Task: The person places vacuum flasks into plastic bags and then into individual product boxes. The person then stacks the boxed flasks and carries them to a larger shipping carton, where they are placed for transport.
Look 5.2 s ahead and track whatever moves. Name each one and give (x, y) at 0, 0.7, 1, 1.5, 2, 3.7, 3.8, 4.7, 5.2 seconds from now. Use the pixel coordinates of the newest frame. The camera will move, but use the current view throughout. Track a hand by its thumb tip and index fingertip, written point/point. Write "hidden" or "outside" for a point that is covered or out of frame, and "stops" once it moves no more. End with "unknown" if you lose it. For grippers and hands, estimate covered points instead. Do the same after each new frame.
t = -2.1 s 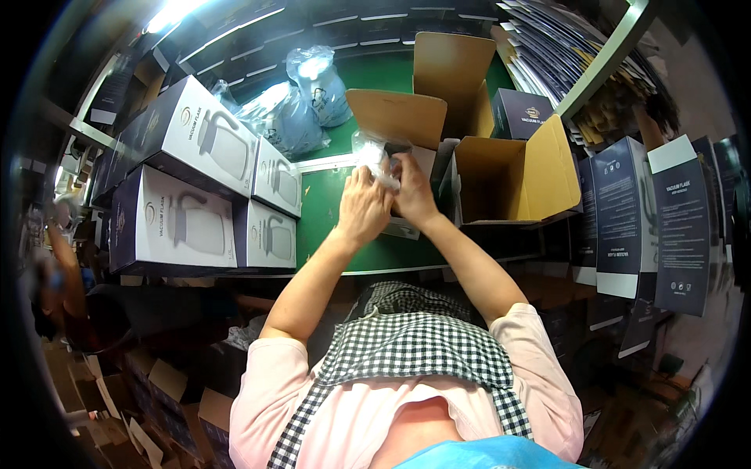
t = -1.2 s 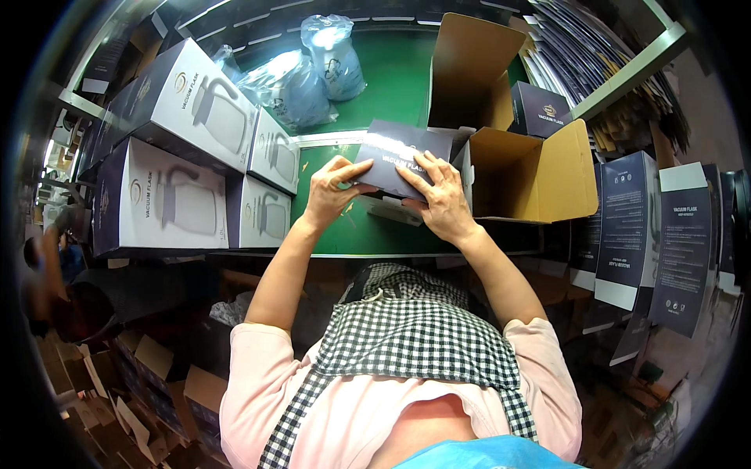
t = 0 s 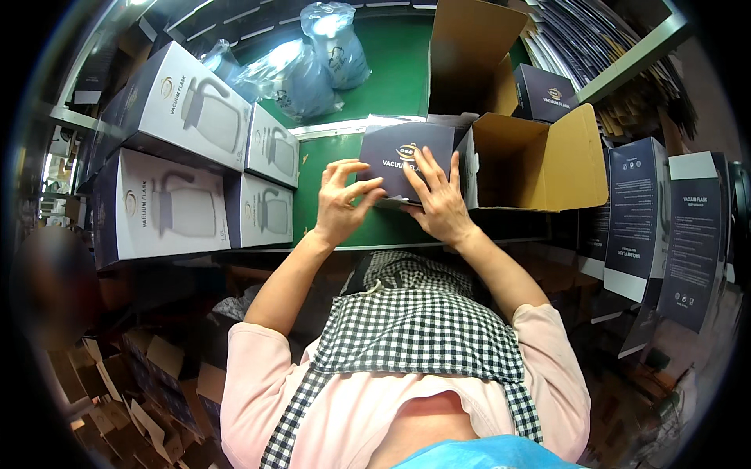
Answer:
purple vacuum flask box: (407, 162) (412, 160) (412, 161) (411, 157) (408, 149) (453, 188) stops
purple vacuum flask box: (509, 164) (509, 164) (509, 164) (509, 164) (509, 164) (504, 196) (506, 197) (505, 196) (498, 215)
blue flask in plastic bag: (292, 81) (292, 81) (292, 81) (292, 81) (292, 81) (496, 175) (498, 179) (506, 198) hidden
left hand: (380, 193)/(381, 179) (389, 161)/(376, 135) (397, 157)/(369, 120) (397, 157)/(372, 120) (369, 139)/(348, 120) (470, 190)/(478, 165) (469, 200)/(481, 174) (505, 242)/(518, 211) (510, 248)/(506, 204)
right hand: (408, 207)/(406, 174) (409, 209)/(405, 199) (407, 212)/(405, 204) (403, 211)/(404, 203) (407, 204)/(411, 191) (516, 244)/(555, 224) (514, 240)/(553, 218) (514, 184)/(527, 178) (553, 230)/(536, 213)

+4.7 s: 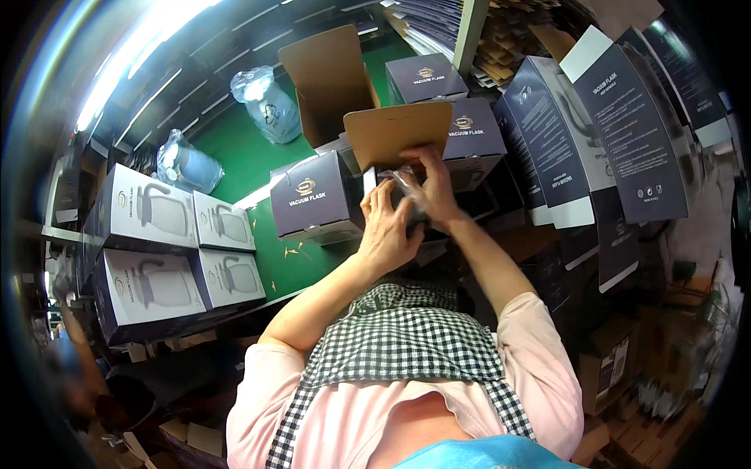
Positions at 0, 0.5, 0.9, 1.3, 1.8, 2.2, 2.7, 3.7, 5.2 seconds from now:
purple vacuum flask box: (315, 198) (315, 198) (315, 198) (315, 198) (315, 198) (315, 198) (315, 198) (314, 200) (298, 215)
purple vacuum flask box: (402, 188) (399, 208) (398, 207) (399, 207) (401, 206) (400, 208) (402, 206) (402, 207) (380, 206)
blue flask in plastic bag: (268, 106) (268, 106) (268, 106) (268, 106) (268, 106) (268, 106) (268, 106) (268, 106) (211, 108)
left hand: (418, 229)/(414, 195) (424, 232)/(408, 194) (382, 244)/(367, 209) (381, 248)/(370, 220) (395, 249)/(399, 233) (398, 253)/(396, 246) (384, 207)/(372, 180) (299, 184)/(273, 182) (163, 127)/(164, 120)
right hand: (400, 174)/(409, 162) (435, 196)/(423, 190) (420, 242)/(412, 207) (417, 245)/(407, 207) (407, 258)/(407, 255) (409, 261)/(406, 257) (403, 254)/(401, 245) (443, 215)/(442, 203) (383, 116)/(388, 98)

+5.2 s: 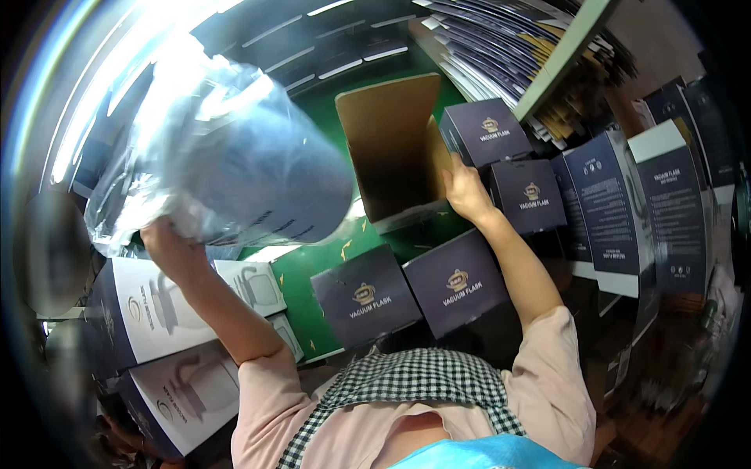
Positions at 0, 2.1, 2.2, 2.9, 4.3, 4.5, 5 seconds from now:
purple vacuum flask box: (402, 176) (377, 180) stops
left hand: (170, 190)/(169, 178) (355, 202)/(345, 175) (354, 199)/(346, 174) (356, 208)/(346, 189) (382, 208)/(380, 194) (389, 215)/(386, 204) (366, 159)/(329, 138)
right hand: (447, 173)/(452, 150) (404, 195)/(398, 163) (403, 194)/(397, 162) (396, 204)/(388, 177) (400, 210)/(397, 208) (402, 216)/(400, 214) (391, 210)/(381, 197)

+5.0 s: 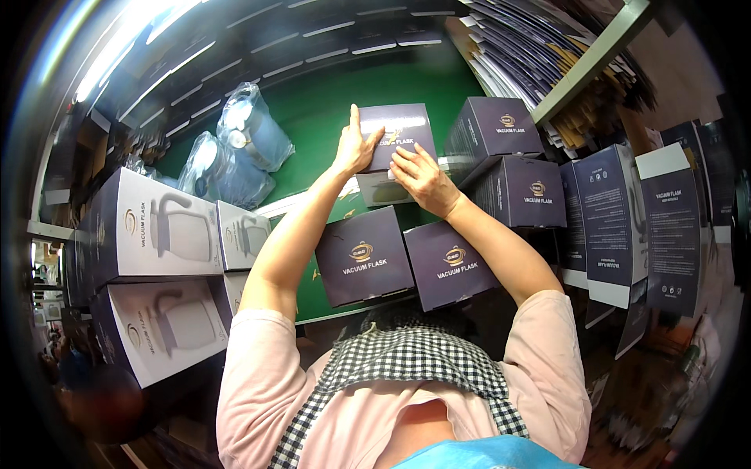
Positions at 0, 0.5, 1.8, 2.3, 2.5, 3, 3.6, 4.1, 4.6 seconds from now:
purple vacuum flask box: (364, 257) (364, 257) (364, 257) (364, 257) (364, 257) (364, 257) (364, 257) (371, 188) (375, 258)
purple vacuum flask box: (453, 261) (453, 261) (453, 261) (453, 261) (453, 261) (448, 255) (415, 363) (398, 258) (396, 325)
purple vacuum flask box: (394, 147) (393, 145) (393, 145) (374, 155) (344, 176) (335, 181) (335, 181) (347, 141) (343, 202)
left hand: (384, 131)/(353, 106) (382, 129)/(350, 104) (380, 127)/(351, 103) (356, 150)/(346, 148) (327, 181)/(320, 172) (363, 302)/(381, 308) (372, 391)/(399, 361) (363, 315)/(388, 297) (363, 366)/(375, 327)
right hand: (401, 179)/(394, 165) (401, 176)/(394, 168) (405, 177)/(400, 168) (397, 146)/(408, 147) (365, 171)/(387, 166) (456, 210)/(463, 203) (435, 338)/(435, 326) (333, 89)/(345, 85) (305, 184)/(306, 164)

